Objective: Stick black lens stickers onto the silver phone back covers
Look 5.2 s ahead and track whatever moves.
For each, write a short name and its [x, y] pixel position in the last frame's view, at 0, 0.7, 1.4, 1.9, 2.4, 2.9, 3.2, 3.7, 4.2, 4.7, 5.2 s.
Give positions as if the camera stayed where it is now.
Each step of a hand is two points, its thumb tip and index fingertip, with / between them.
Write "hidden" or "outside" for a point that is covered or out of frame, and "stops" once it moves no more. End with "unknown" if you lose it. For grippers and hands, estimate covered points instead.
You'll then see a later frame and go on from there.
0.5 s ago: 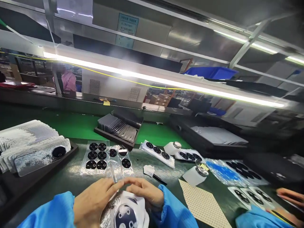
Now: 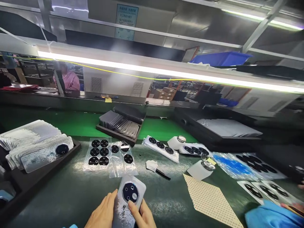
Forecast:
silver phone back cover: hidden [109, 197] [99, 208] [101, 203] [93, 203] [95, 198] stops
silver phone back cover: hidden [116, 198] [118, 204] [123, 206] [115, 209] [115, 203] [114, 201] stops
silver phone back cover: hidden hidden [125, 203] [137, 205] [133, 207] [136, 205] [135, 202] [134, 196] stops
silver phone back cover: [128, 204] [126, 198] [136, 202] [152, 201] [148, 203] [158, 201] [157, 205] [153, 198] stops
blue protective film: hidden hidden hidden [122, 184] [116, 186] stops
left hand: [123, 226]/[119, 188] [116, 190]/[115, 181] [101, 192]/[97, 171] [109, 206]/[112, 187] [104, 220]/[114, 197] outside/[130, 208] outside/[144, 212] outside/[156, 206] [154, 214]/[156, 206] [147, 215]/[147, 207] [145, 217]/[145, 209]

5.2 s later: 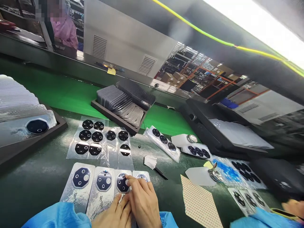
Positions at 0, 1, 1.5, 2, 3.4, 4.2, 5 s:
left hand: [133, 221]/[133, 209] [108, 221]/[118, 208] unknown
right hand: [137, 188]/[127, 185] [109, 189]/[97, 181] [92, 183]/[79, 179] [87, 169]/[83, 170] [83, 174]/[79, 178] [86, 172]/[83, 170] [88, 174]/[83, 176]

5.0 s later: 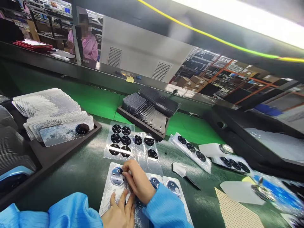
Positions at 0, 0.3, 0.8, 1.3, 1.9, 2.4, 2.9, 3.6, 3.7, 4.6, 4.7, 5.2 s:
blue protective film: [118, 176] [118, 176] [117, 176] [121, 179] [130, 185] [159, 189] hidden hidden hidden hidden hidden hidden
left hand: [131, 216]/[135, 205] [132, 214]/[134, 205] [133, 215]/[134, 206] [128, 215]/[136, 207] [129, 214]/[134, 205] [133, 217]/[128, 194] [147, 217]/[150, 216] [150, 215]/[153, 215] [149, 216]/[153, 215] [149, 216]/[152, 216] stops
right hand: [125, 172]/[122, 173] [122, 172]/[118, 165] [121, 170]/[116, 167] [129, 175]/[123, 184] [137, 176]/[133, 182] [164, 184]/[158, 180] [155, 182]/[150, 177] [144, 171]/[140, 173] [144, 171]/[139, 174] [151, 185]/[141, 180] [149, 185]/[139, 181] [152, 187]/[142, 181]

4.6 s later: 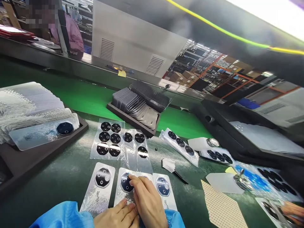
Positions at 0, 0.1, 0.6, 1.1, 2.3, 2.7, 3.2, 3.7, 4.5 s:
silver phone back cover: [125, 196] [125, 196] [125, 196] [125, 196] [125, 196] [125, 196] [126, 203] [124, 203] [125, 207]
left hand: [135, 218]/[138, 217] [136, 219]/[138, 217] [134, 218]/[138, 218] [134, 219]/[138, 218] [134, 218]/[139, 217] [134, 218]/[138, 218] [127, 172]/[133, 172] [127, 172]/[134, 173] [122, 175]/[132, 177]
right hand: [138, 186]/[128, 181] [136, 186]/[126, 182] [139, 188]/[129, 182] [138, 186]/[129, 182] [132, 172]/[129, 176] [132, 173]/[130, 176] [141, 182]/[135, 176] [140, 197]/[134, 187] [138, 180]/[136, 175]

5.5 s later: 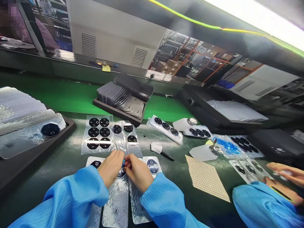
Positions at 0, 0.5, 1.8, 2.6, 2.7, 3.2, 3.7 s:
silver phone back cover: [117, 193] [117, 194] [116, 189] [116, 181] stops
blue protective film: [122, 168] [123, 169] [109, 176] [139, 205] [143, 209] hidden hidden
left hand: [113, 165]/[123, 166] [116, 169]/[123, 170] [125, 208]/[128, 196] [145, 201]/[147, 205] [144, 199]/[148, 197] [147, 197]/[146, 191] [146, 198]/[145, 191]
right hand: [127, 169]/[124, 162] [127, 165]/[123, 163] [108, 168]/[107, 165] [152, 173]/[144, 168] [151, 171]/[140, 165] [147, 170]/[138, 165] [138, 161]/[135, 161]

